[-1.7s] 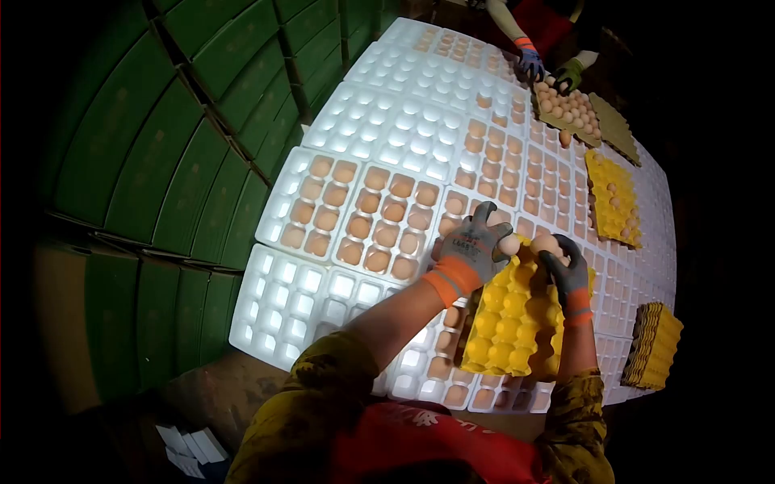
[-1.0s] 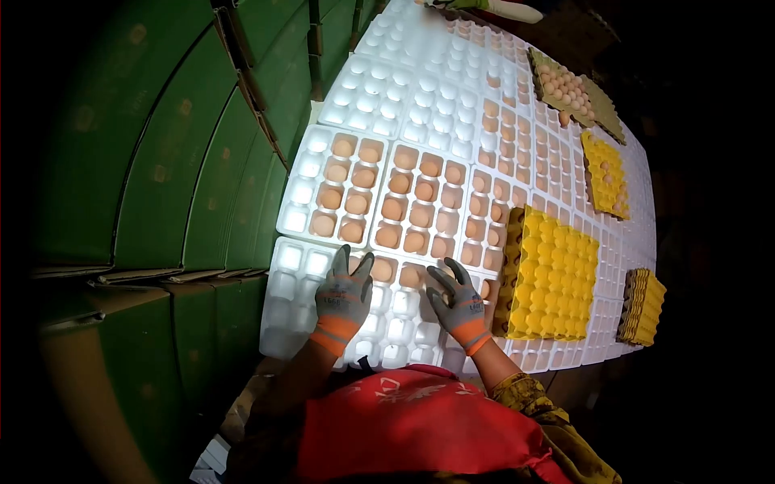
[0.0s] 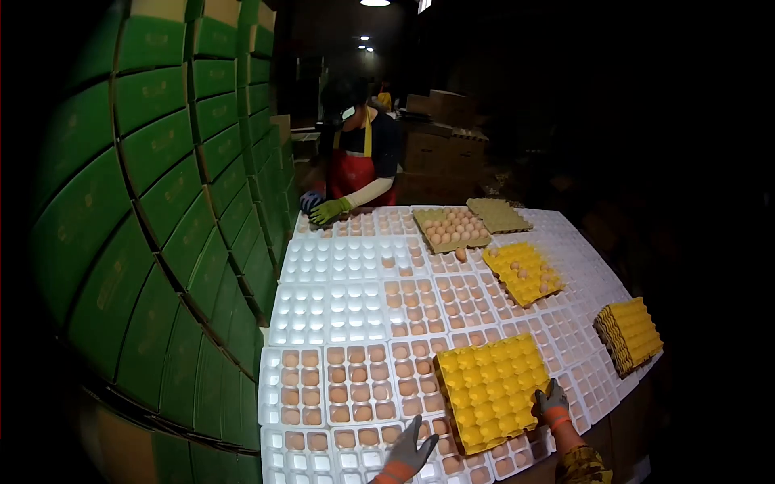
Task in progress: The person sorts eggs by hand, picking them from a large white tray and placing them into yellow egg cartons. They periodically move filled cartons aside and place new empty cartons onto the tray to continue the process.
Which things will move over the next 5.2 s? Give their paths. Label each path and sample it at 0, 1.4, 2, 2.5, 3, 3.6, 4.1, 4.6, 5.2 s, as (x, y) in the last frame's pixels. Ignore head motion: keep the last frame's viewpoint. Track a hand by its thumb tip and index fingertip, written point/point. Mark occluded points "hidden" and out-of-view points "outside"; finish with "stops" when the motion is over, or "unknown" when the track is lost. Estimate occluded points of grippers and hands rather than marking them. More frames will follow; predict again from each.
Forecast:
yellow egg tray: (494, 390) (641, 307) (638, 326) stops
handful of brown eggs: hidden hidden hidden (492, 431) (473, 435) (455, 421) (445, 403) (350, 470) (322, 459)
handful of brown eggs: hidden hidden hidden (546, 403) (524, 418) (535, 405) (493, 408) (446, 452) (394, 452)
left hand: (430, 438)/(419, 419) (585, 384)/(580, 361) (533, 408)/(522, 391) (485, 450)/(485, 430) (481, 441)/(470, 429) (457, 417)/(453, 404) (468, 412)/(460, 404) (342, 458)/(349, 463) (331, 465)/(327, 451)
right hand: (538, 393)/(551, 381) (661, 333)/(664, 325) (649, 340)/(664, 334) (545, 416)/(540, 403) (530, 422)/(526, 409) (529, 412)/(525, 395) (495, 420)/(490, 413) (446, 449)/(439, 445) (391, 458)/(389, 443)

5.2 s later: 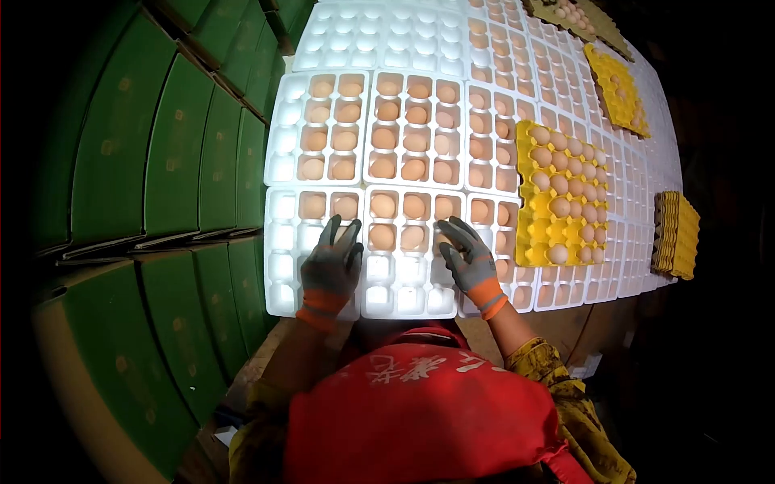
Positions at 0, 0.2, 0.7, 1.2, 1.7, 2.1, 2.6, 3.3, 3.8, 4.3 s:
handful of brown eggs: hidden hidden (568, 185) (571, 201) (587, 192) (581, 180) (365, 289) (344, 269) stops
handful of brown eggs: hidden hidden (601, 240) (633, 254) (626, 232) (615, 220) (451, 280) (446, 271) stops
handful of brown eggs: hidden hidden hidden hidden hidden hidden hidden hidden (609, 239) (628, 259)
left hand: (358, 248)/(356, 226) (317, 238)/(310, 215) (529, 226)/(541, 197) (572, 205)/(569, 193) (594, 187)/(587, 173) (586, 201)/(584, 183) (378, 294)/(360, 270) (323, 266)/(328, 251) (450, 282)/(459, 269) (434, 270)/(433, 257)
right hand: (441, 248)/(442, 223) (487, 233)/(495, 209) (603, 258)/(607, 237) (633, 259)/(629, 247) (622, 239)/(628, 213) (620, 226)/(617, 212) (456, 295)/(454, 264) (467, 277)/(462, 255) (610, 268)/(616, 255) (622, 264)/(624, 250)

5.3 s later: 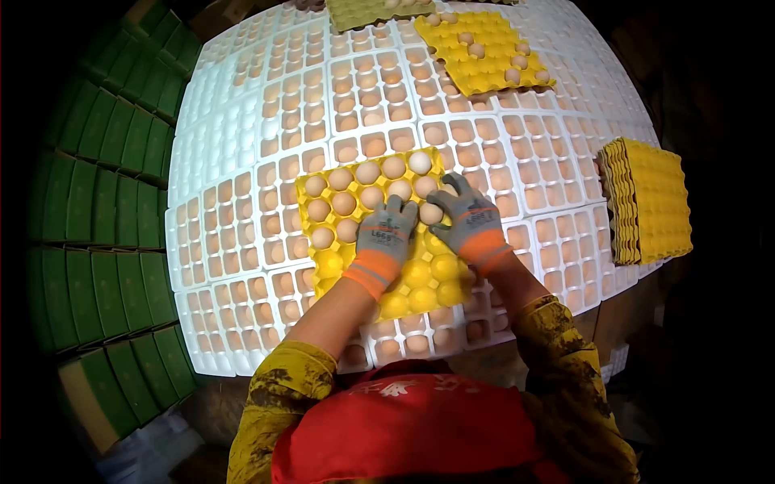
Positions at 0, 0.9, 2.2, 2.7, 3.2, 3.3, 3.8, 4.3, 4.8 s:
handful of brown eggs: (437, 208) (477, 289) (283, 369) hidden hidden hidden hidden hidden hidden
handful of brown eggs: (397, 196) (402, 179) (237, 363) hidden hidden hidden hidden hidden hidden
handful of brown eggs: hidden hidden (294, 239) (335, 217) (363, 183) (361, 178) (352, 166) (232, 326) (201, 371)
handful of brown and pale eggs: hidden hidden (314, 220) (394, 184) (416, 158) (425, 155) (391, 161) (274, 281) (179, 357)
left hand: (411, 232)/(410, 209) (421, 199)/(411, 180) (221, 363)/(218, 351) (352, 250)/(356, 222) (373, 208)/(376, 184) (375, 203)/(379, 183) (364, 184)/(361, 164) (237, 334)/(231, 316) (210, 374)/(195, 366)
right hand: (434, 227)/(435, 197) (479, 291)/(479, 267) (309, 370)/(296, 353) (400, 209)/(388, 184) (420, 172)/(412, 149) (426, 163)/(422, 137) (391, 170)/(389, 146) (288, 266)/(280, 269) (189, 365)/(184, 345)

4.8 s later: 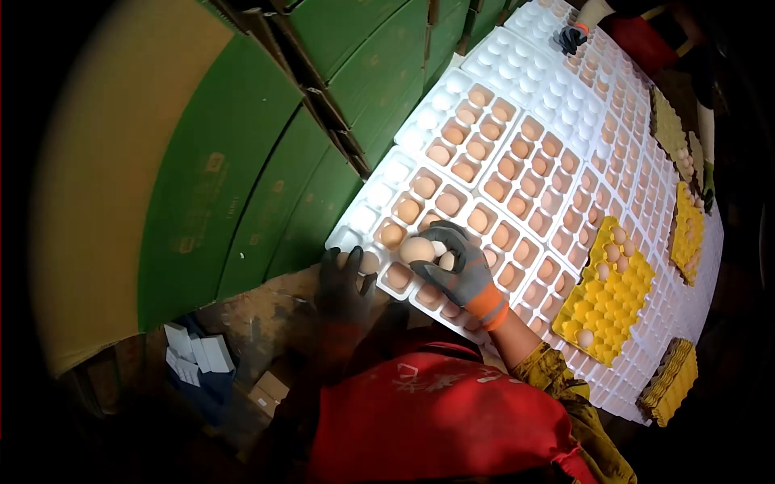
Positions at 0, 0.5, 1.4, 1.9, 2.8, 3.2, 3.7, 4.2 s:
handful of brown eggs: (360, 261) (360, 237) (360, 237) hidden hidden hidden hidden hidden
handful of brown and pale eggs: (426, 252) (383, 194) (404, 181) hidden hidden hidden hidden hidden
handful of brown eggs: hidden hidden (623, 258) (620, 273) (590, 237) (473, 142) (453, 83) (459, 73)
handful of brown eggs: hidden hidden (640, 252) (660, 278) (631, 236) (634, 222) (513, 109) (483, 70)
left hand: (374, 276)/(360, 250) (353, 256)/(339, 228) (467, 170)/(467, 146) (609, 285)/(619, 270) (586, 250)/(589, 238) (466, 146)/(465, 141) (464, 97)/(472, 75) (466, 126)/(452, 95)
right hand: (418, 268)/(425, 235) (375, 195)/(376, 180) (590, 286)/(600, 268) (655, 281)/(656, 270) (618, 246)/(626, 233) (642, 220)/(625, 215) (518, 109)/(505, 111) (479, 79)/(483, 66)

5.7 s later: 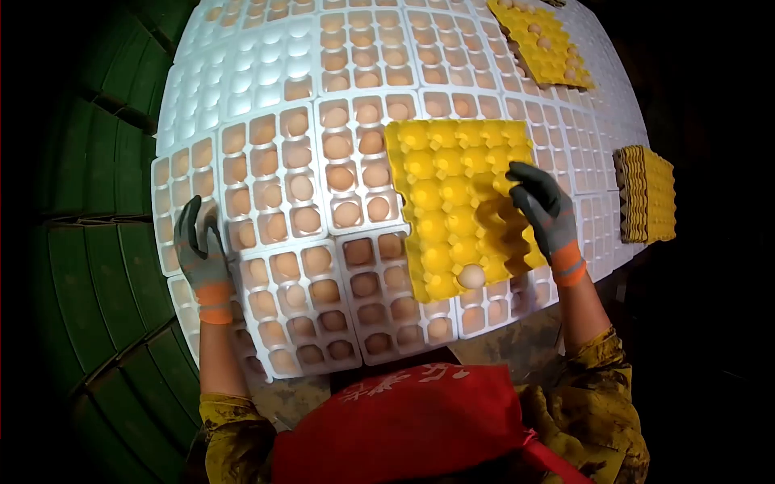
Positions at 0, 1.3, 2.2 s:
yellow egg tray: (466, 203) (466, 203) (573, 195)
pale egg: (472, 277) (580, 78) (629, 111)
left hand: (208, 223)/(198, 200) (414, 283)/(382, 256) (548, 286)/(520, 233)
right hand: (515, 195)/(513, 170) (560, 75)/(569, 70) (607, 261)/(613, 243)

